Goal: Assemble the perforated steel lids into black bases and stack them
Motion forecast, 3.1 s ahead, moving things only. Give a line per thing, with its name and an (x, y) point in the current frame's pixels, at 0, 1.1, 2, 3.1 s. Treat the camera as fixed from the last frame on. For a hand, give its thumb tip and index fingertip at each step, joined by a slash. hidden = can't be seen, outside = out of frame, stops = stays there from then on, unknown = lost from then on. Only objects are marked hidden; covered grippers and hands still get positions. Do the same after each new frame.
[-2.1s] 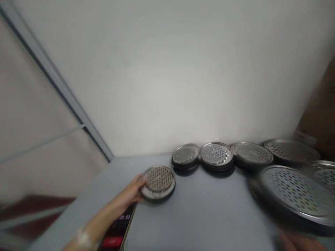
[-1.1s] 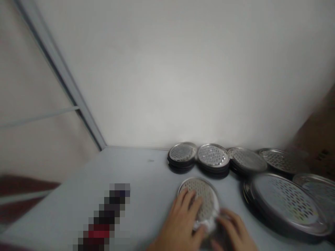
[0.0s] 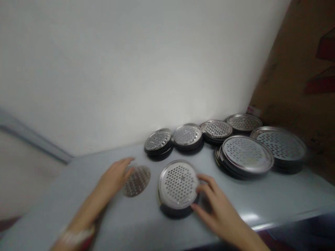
perforated steel lid: (179, 184) (173, 191) (149, 178) (159, 223)
black round base: (178, 202) (191, 204) hidden (203, 198)
left hand: (134, 167)/(135, 159) (155, 181)/(156, 171) (136, 187)/(133, 173) (138, 216)/(138, 205)
right hand: (196, 204)/(195, 194) (196, 212)/(197, 195) unknown

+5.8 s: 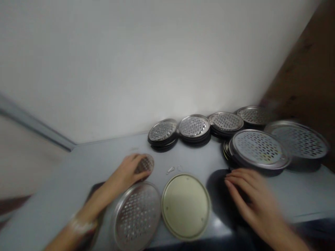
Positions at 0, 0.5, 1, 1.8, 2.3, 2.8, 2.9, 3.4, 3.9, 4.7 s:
small perforated metal disc: (144, 166) (190, 191) (194, 202) (187, 205) (185, 207) (185, 207) hidden hidden hidden hidden
perforated steel lid: (138, 216) (138, 216) (138, 216) (138, 216) (153, 213) (168, 210) (171, 209) (176, 208) (179, 206) (176, 217)
pale green metal tray: (185, 206) (185, 206) (191, 211) (188, 208) (185, 210) (181, 209) (189, 207) (179, 213) (181, 215) hidden
left hand: (147, 170)/(147, 156) (190, 209)/(196, 182) (194, 229)/(202, 193) (154, 206)/(176, 203) unknown
right hand: (231, 188)/(226, 183) (226, 231)/(215, 227) (218, 242)/(203, 235) (215, 242)/(202, 235) (215, 244)/(202, 233) (201, 238)/(194, 226) (200, 238)/(194, 223) (202, 234)/(195, 206) (199, 233)/(196, 206) (200, 239)/(195, 213)

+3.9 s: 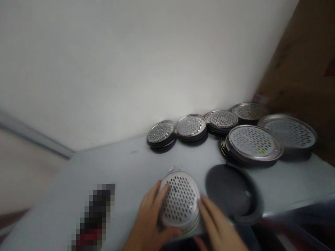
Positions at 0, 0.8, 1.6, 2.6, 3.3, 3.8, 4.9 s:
perforated steel lid: (179, 200) (177, 211) (176, 210) (189, 209) (182, 208) (173, 187) hidden
black round base: (233, 192) (233, 192) (219, 193) (211, 206) (204, 203) (193, 186) (202, 172)
small metal clip: (171, 169) (171, 169) (171, 169) (171, 169) (171, 169) (171, 169) (163, 173)
left hand: (177, 225)/(165, 186) (169, 231)/(169, 201) (181, 233)/(169, 200) (208, 238)/(189, 195) (195, 233)/(181, 191) (176, 212)/(180, 191) (159, 174)/(160, 178)
right hand: (202, 228)/(197, 202) (203, 233)/(196, 209) (234, 205)/(234, 181) (214, 208)/(210, 187) (213, 217)/(210, 187) (198, 186)/(198, 161) (196, 157)/(196, 151)

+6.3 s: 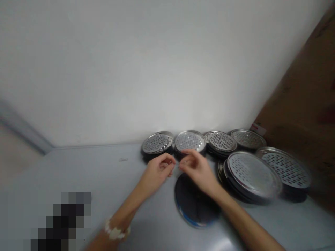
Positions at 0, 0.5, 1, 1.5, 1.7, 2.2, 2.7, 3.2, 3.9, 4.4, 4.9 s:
small metal clip: (174, 165) (176, 168) (179, 173) (178, 169) (178, 172) (180, 171) (181, 170) (180, 172) hidden hidden hidden
small metal ring: (179, 164) (180, 165) (181, 167) (182, 168) (181, 171) (183, 170) hidden hidden hidden hidden hidden
left hand: (174, 166)/(175, 164) (184, 174)/(183, 178) (182, 165)/(181, 168) (179, 169)/(178, 166) (181, 170)/(179, 170) (182, 171)/(180, 169) (182, 169)/(181, 169) (181, 168)/(179, 169) (184, 173)/(185, 173) (197, 208)/(205, 210) (195, 216)/(205, 226)
right hand: (180, 165)/(181, 153) (177, 181)/(176, 162) (179, 176)/(177, 179) (180, 170)/(179, 172) (182, 172)/(179, 175) (183, 172)/(179, 174) (182, 170)/(180, 171) (182, 172)/(180, 173) (180, 178)/(183, 172) (205, 209)/(205, 212) (209, 223)/(202, 227)

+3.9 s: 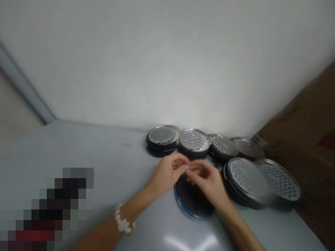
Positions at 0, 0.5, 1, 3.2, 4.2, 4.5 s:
black round base: (194, 196) (194, 196) (194, 196) (69, 133) (66, 132) (66, 132)
left hand: (191, 168)/(192, 167) (198, 201)/(206, 205) (194, 208)/(203, 218) (65, 136)/(50, 141) (166, 148)/(165, 125) (166, 147)/(164, 125)
right hand: (187, 171)/(188, 167) (206, 204)/(204, 206) (208, 216)/(200, 219) (195, 191)/(188, 189) (187, 166)/(182, 167) (187, 166)/(182, 167)

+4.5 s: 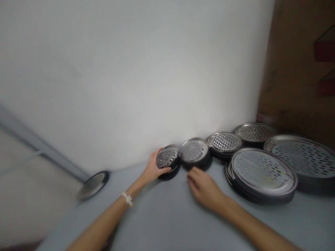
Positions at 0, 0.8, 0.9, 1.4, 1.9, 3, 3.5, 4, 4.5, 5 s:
small perforated silver disc: (167, 157) (164, 157) (162, 157) (158, 167) (162, 221) (164, 228) (153, 240) (140, 225) (180, 184) (181, 192)
perforated steel lid: (167, 158) (164, 158) (163, 157) (159, 169) (164, 221) (166, 231) (154, 244) (138, 250) (166, 233) (135, 219)
shallow steel tray: hidden hidden hidden (170, 181) (185, 234) (141, 206) stops
black round base: (169, 168) (169, 167) (167, 168) (166, 188) (190, 237) (189, 208) stops
left hand: (170, 168)/(162, 149) (164, 164)/(159, 153) (163, 163)/(159, 153) (157, 176)/(152, 162) (146, 244)/(153, 211) (150, 249)/(155, 216) outside/(143, 220) outside/(116, 225) (146, 243)/(141, 215) (113, 245)/(112, 215)
right hand: (191, 180)/(187, 182) (185, 179)/(177, 169) (175, 177)/(170, 163) (176, 198)/(173, 184) outside/(193, 243) (178, 246)/(171, 199) outside/(140, 215) outside/(140, 198) (184, 200)/(180, 171) (185, 209)/(179, 177)

